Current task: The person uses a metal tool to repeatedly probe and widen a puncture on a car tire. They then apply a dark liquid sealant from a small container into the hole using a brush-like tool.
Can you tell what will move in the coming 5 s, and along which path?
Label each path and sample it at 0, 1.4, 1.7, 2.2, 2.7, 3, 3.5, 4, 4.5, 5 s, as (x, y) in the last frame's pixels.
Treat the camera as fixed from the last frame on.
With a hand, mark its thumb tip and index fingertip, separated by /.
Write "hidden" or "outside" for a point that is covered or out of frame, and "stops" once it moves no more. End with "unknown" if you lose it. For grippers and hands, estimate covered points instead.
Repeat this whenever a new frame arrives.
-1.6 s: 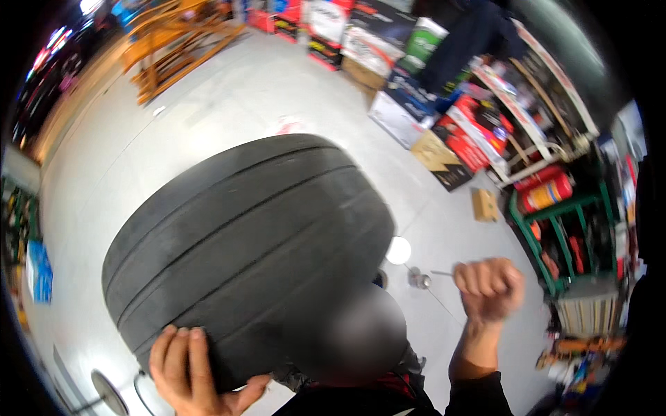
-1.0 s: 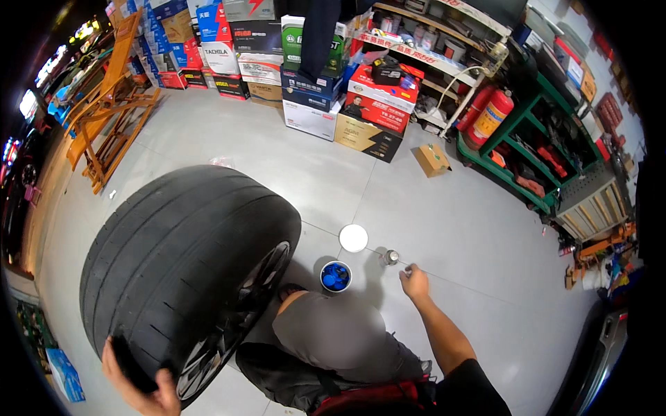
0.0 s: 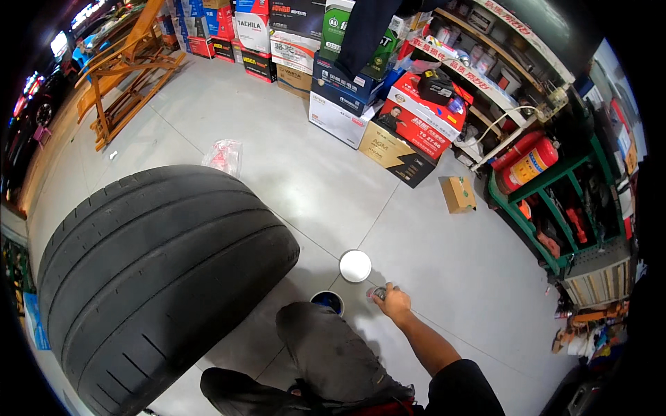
car tire on alloy wheel: hidden (176, 269) (176, 269) (176, 269) (187, 284) (192, 299) (193, 302) (188, 304) (183, 307) (177, 309)
small metal sealant can: (376, 295) (380, 300) (385, 298) (348, 330) hidden hidden hidden hidden hidden hidden
sealant cap with brush: (381, 294) (397, 303) (403, 308) (459, 313) (76, 395) hidden hidden hidden hidden hidden
right hand: (375, 297)/(389, 288) (395, 308)/(398, 298) (403, 313)/(405, 304) (457, 312)/(468, 273) unknown

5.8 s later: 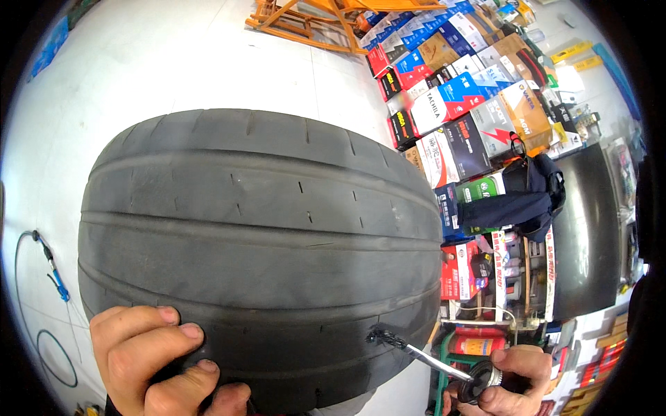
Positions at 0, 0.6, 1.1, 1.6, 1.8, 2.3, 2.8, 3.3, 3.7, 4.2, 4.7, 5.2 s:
car tire on alloy wheel: (260, 258) (246, 245) (249, 234) (251, 225) stops
sealant cap with brush: (475, 381) (503, 360) (371, 366) (345, 354) (341, 352) (342, 355) (341, 355) (340, 357) (340, 356) (341, 357) hidden hidden
left hand: (237, 384)/(204, 386) (173, 387)/(153, 380) unknown
right hand: (464, 390)/(476, 394) (484, 376)/(518, 353) (368, 366)/(376, 359) (343, 360)/(350, 353) (338, 358)/(343, 351) (341, 361)/(342, 353) (335, 357)/(343, 360) (336, 357)/(344, 359) (337, 357)/(342, 362) (334, 359)/(343, 363) (383, 354)/(383, 354) (501, 346)/(499, 339)

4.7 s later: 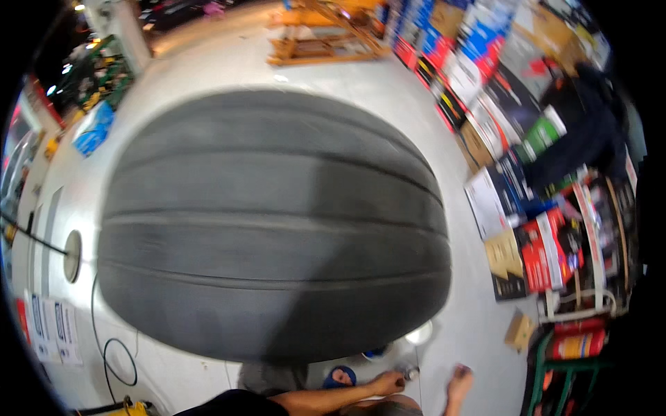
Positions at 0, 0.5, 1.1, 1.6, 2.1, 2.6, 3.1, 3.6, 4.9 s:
car tire on alloy wheel: (274, 229) (274, 229) (284, 266) (286, 265) (284, 265) (285, 266) (281, 264) (280, 264) (279, 250)
thin metal probe tool: hidden (519, 312) (199, 294) (195, 304) (201, 309) (211, 308) (202, 310) (204, 311) hidden
left hand: (399, 388)/(398, 379) (138, 343)/(115, 325) (114, 297)/(93, 262) (112, 296)/(92, 263) (112, 295)/(91, 260) (114, 295)/(93, 260) (110, 293)/(91, 262) (110, 294)/(90, 264) (134, 308)/(116, 298)
right hand: (456, 366)/(458, 366) (554, 358)/(561, 340) (173, 337)/(222, 356) (170, 342)/(210, 367) (165, 344)/(225, 373) (188, 343)/(231, 375) (174, 342)/(218, 368) (173, 343)/(217, 370) (512, 387)/(525, 360)

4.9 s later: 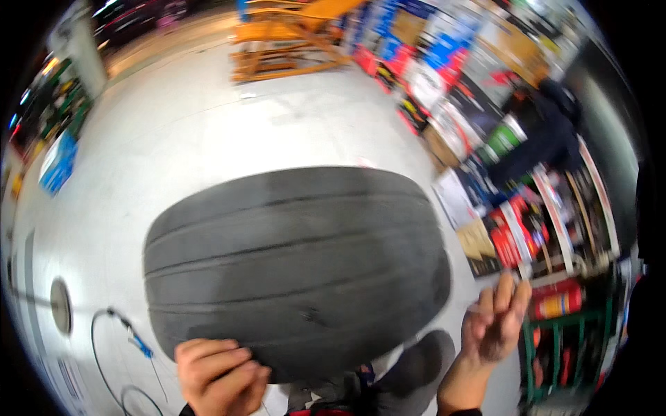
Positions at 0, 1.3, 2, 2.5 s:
car tire on alloy wheel: (298, 272) (281, 238) stops
round white lid: hidden (411, 313) (420, 317) (386, 325)
left hand: (273, 372)/(259, 373) (410, 354)/(413, 339) (353, 348)/(354, 351) (372, 330)/(366, 328)
right hand: (513, 322)/(514, 313) (412, 351)/(419, 345) (424, 308)/(422, 310) (390, 315)/(393, 312)

